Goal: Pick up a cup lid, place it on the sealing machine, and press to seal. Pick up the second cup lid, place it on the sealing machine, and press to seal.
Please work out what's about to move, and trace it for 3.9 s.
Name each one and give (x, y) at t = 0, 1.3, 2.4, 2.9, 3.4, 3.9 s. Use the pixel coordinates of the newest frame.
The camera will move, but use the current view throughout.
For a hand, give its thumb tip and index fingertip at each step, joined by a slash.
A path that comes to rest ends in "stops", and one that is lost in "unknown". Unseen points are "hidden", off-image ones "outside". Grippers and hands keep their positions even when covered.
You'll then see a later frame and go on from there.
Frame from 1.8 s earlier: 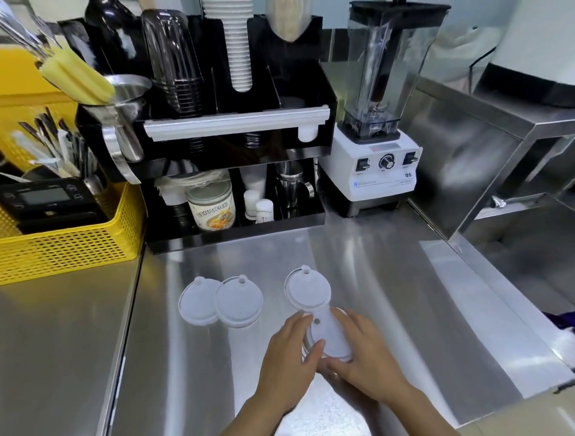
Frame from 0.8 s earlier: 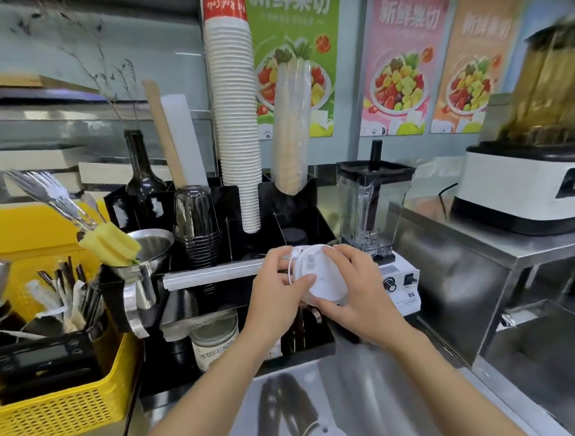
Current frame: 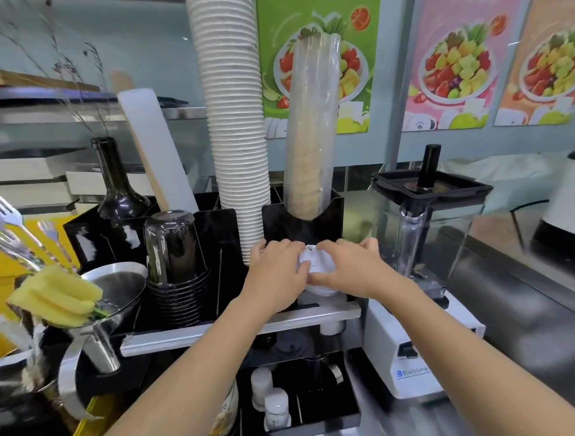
white round cup lid: (317, 267) (318, 288) (322, 297) stops
left hand: (307, 254)/(306, 240) (311, 280)/(305, 288) (290, 364)/(278, 322) outside outside outside
right hand: (300, 269)/(316, 249) (325, 290)/(326, 291) (332, 343)/(345, 278) outside outside outside

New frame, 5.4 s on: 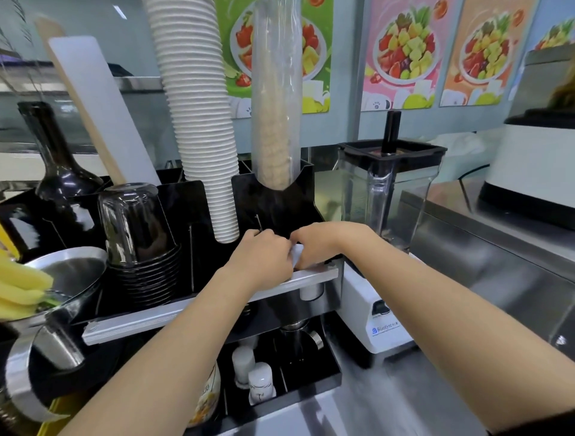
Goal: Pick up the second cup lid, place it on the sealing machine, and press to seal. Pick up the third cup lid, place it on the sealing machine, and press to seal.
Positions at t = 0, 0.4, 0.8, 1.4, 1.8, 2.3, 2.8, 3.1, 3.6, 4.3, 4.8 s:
white round cup lid: outside outside outside outside outside outside (278, 339) (301, 266) (299, 234) (299, 258) (300, 259)
left hand: (289, 247)/(282, 259) (287, 242)/(283, 248) (268, 275)/(261, 250) outside outside outside (271, 377)/(264, 371) (299, 283)/(290, 269) (286, 223)/(281, 199) (287, 250)/(283, 262) (290, 257)/(279, 232)
right hand: (297, 265)/(297, 254) (312, 263)/(279, 250) (289, 256)/(291, 204) outside outside outside (261, 414)/(287, 310) (291, 300)/(306, 232) (295, 241)/(297, 212) (304, 263)/(306, 255) (293, 253)/(286, 214)

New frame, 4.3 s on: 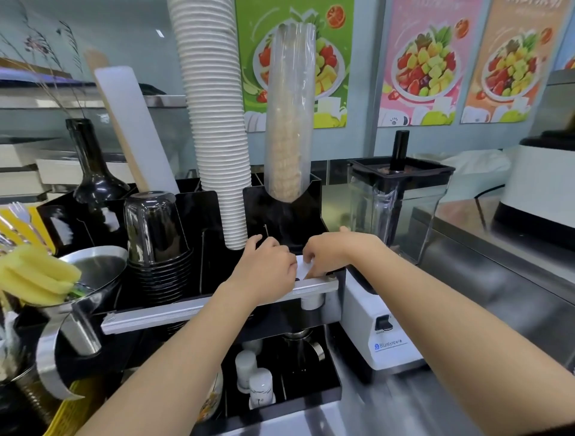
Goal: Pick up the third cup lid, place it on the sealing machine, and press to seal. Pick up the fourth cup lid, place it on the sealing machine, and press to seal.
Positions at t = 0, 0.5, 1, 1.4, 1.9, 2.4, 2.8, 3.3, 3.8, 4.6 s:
white round cup lid: outside outside outside outside outside outside (245, 310) (301, 238) (304, 261) (301, 265)
left hand: (290, 259)/(288, 271) (292, 266)/(284, 242) (145, 410)/(138, 352) outside outside outside/(181, 419) (245, 300)/(234, 282) (277, 227)/(270, 204) (289, 260)/(292, 254) (299, 259)/(287, 271)
right hand: (307, 273)/(310, 266) (295, 263)/(292, 226) (174, 434)/(193, 329) outside outside outside/(185, 387) (235, 343)/(254, 266) (295, 251)/(294, 210) (297, 273)/(291, 246) (306, 277)/(301, 262)

